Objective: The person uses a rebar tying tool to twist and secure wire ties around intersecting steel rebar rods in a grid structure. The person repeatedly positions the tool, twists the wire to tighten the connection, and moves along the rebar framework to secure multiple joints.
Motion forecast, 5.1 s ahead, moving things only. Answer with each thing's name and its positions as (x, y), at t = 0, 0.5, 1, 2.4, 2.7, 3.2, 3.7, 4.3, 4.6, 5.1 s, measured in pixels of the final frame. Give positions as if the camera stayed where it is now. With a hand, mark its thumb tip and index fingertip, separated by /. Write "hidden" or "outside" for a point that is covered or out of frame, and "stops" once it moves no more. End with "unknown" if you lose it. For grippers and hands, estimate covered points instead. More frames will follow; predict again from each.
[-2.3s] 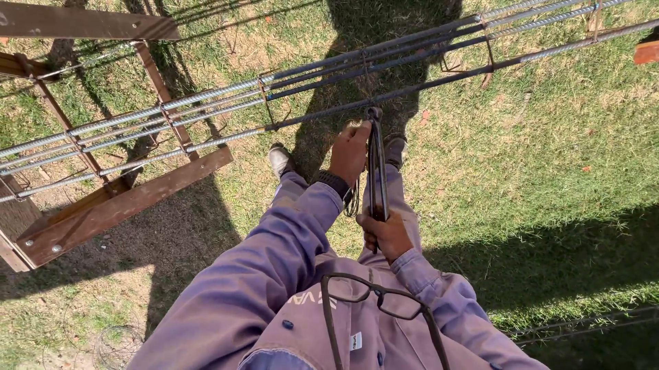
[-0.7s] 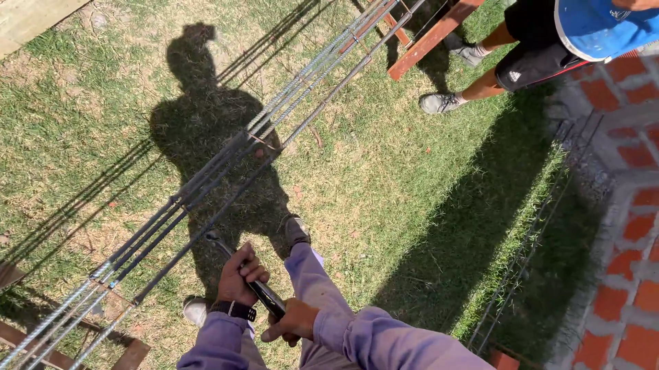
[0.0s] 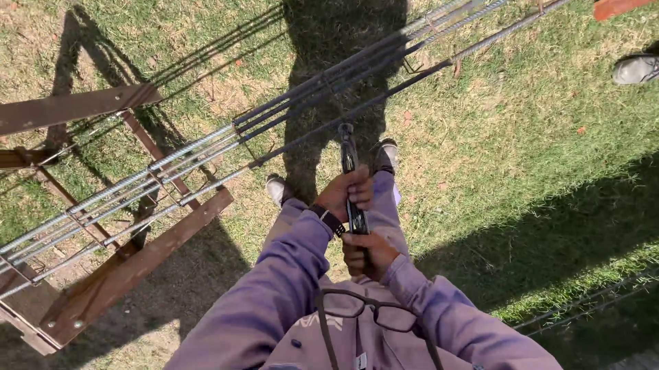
long-handled steel tying pincers: (352, 185) (369, 198) (476, 189) (589, 62) (631, 5) (526, 50) (493, 93) (483, 96) (481, 98) (452, 26)
bundle of dark tie wire: hidden hidden (426, 196) (533, 187) (499, 172) hidden hidden hidden hidden hidden
left hand: (365, 169)/(356, 182) (383, 165)/(378, 184) (425, 140)/(425, 175) (564, 223)/(569, 224) (494, 180)/(500, 192) (411, 150)/(411, 146) (401, 105)/(400, 89) (430, 67)/(423, 53) (429, 65)/(422, 56) (425, 70)/(418, 61)
right hand: (340, 240)/(353, 248) (366, 247)/(376, 247) (462, 259)/(451, 248) (553, 72)/(554, 75) (575, 48)/(574, 52) (509, 69)/(502, 61) (475, 86)/(467, 100) (467, 94)/(464, 108) (467, 95)/(463, 108) (443, 30)/(431, 35)

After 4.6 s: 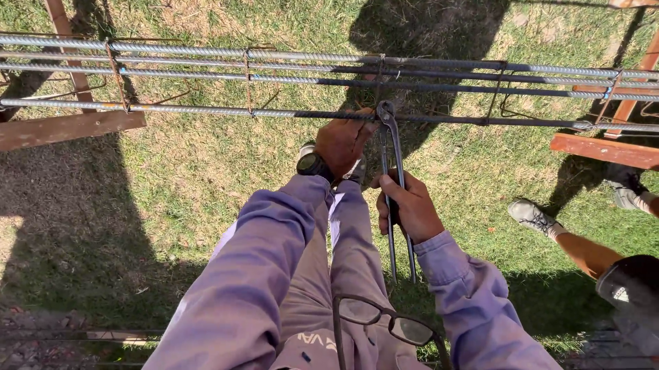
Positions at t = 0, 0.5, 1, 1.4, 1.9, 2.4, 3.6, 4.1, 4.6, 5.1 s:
long-handled steel tying pincers: (394, 185) (401, 102) (397, 139) (400, 129) (428, 140) (398, 120) (401, 126) (395, 129) (384, 124) (380, 119)
bundle of dark tie wire: hidden hidden hidden hidden hidden hidden hidden hidden (354, 234) (341, 217)
left hand: (372, 123)/(372, 109) (371, 123)/(370, 110) (370, 121)/(368, 115) (374, 126)/(370, 112) (375, 120)/(366, 115) (371, 120)/(365, 115) (371, 119)/(366, 112) (358, 135)/(356, 120) (368, 138)/(358, 129) (365, 130)/(362, 136)
right hand: (383, 175)/(376, 184) (390, 100)/(379, 97) (370, 146)/(377, 142) (387, 135)/(393, 131) (407, 139)/(413, 125) (378, 115)/(377, 116) (380, 106)/(376, 105) (365, 121)/(376, 117) (360, 112)/(371, 115) (362, 119)/(370, 114)

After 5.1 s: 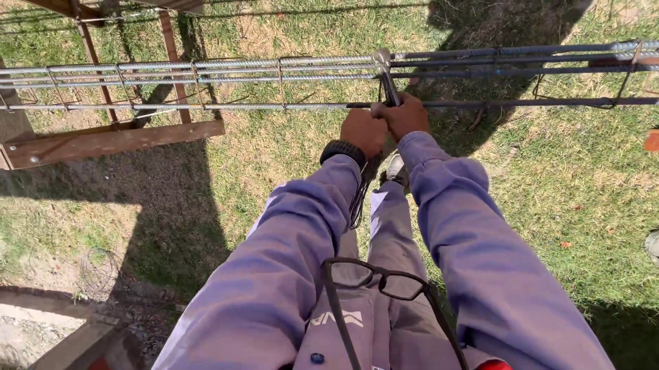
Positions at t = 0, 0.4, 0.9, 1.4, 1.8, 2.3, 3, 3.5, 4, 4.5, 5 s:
long-handled steel tying pincers: (394, 106) (401, 110) (416, 190) (380, 184) (384, 189) (381, 191) (377, 173) (382, 169) (381, 169) (378, 171) (380, 164)
bundle of dark tie wire: (358, 197) (347, 196) (328, 186) (327, 190) (331, 191) (334, 190) (334, 193) (345, 203) hidden hidden hidden
left hand: (379, 117)/(378, 123) (374, 128)/(382, 116) (366, 126)/(379, 109) (369, 123)/(378, 111) (371, 124)/(379, 118) (367, 125)/(379, 116) (367, 124)/(374, 119) (378, 129)/(369, 131) (402, 128)/(390, 139) (404, 145)/(388, 161) (406, 151)/(386, 160)
right hand: (376, 106)/(387, 103) (375, 97)/(399, 89) (406, 206)/(402, 202) (378, 195)/(378, 179) (383, 198)/(381, 180) (383, 205)/(372, 187) (377, 191)/(375, 172) (375, 185)/(371, 196) (365, 223)/(379, 207) (362, 217)/(376, 213) (372, 225)/(377, 219)

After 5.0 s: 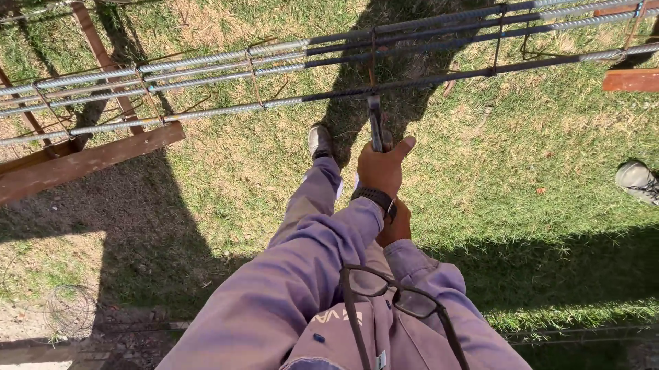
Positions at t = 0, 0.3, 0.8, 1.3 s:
long-handled steel tying pincers: (380, 156) (368, 171) (376, 164) (372, 173)
left hand: (415, 143)/(390, 154) (391, 154)/(379, 164) (401, 159)/(380, 161) (402, 173)/(381, 167)
right hand: (378, 218)/(381, 212) (343, 237)/(349, 222) (361, 224)/(365, 219) (357, 222)/(363, 228)

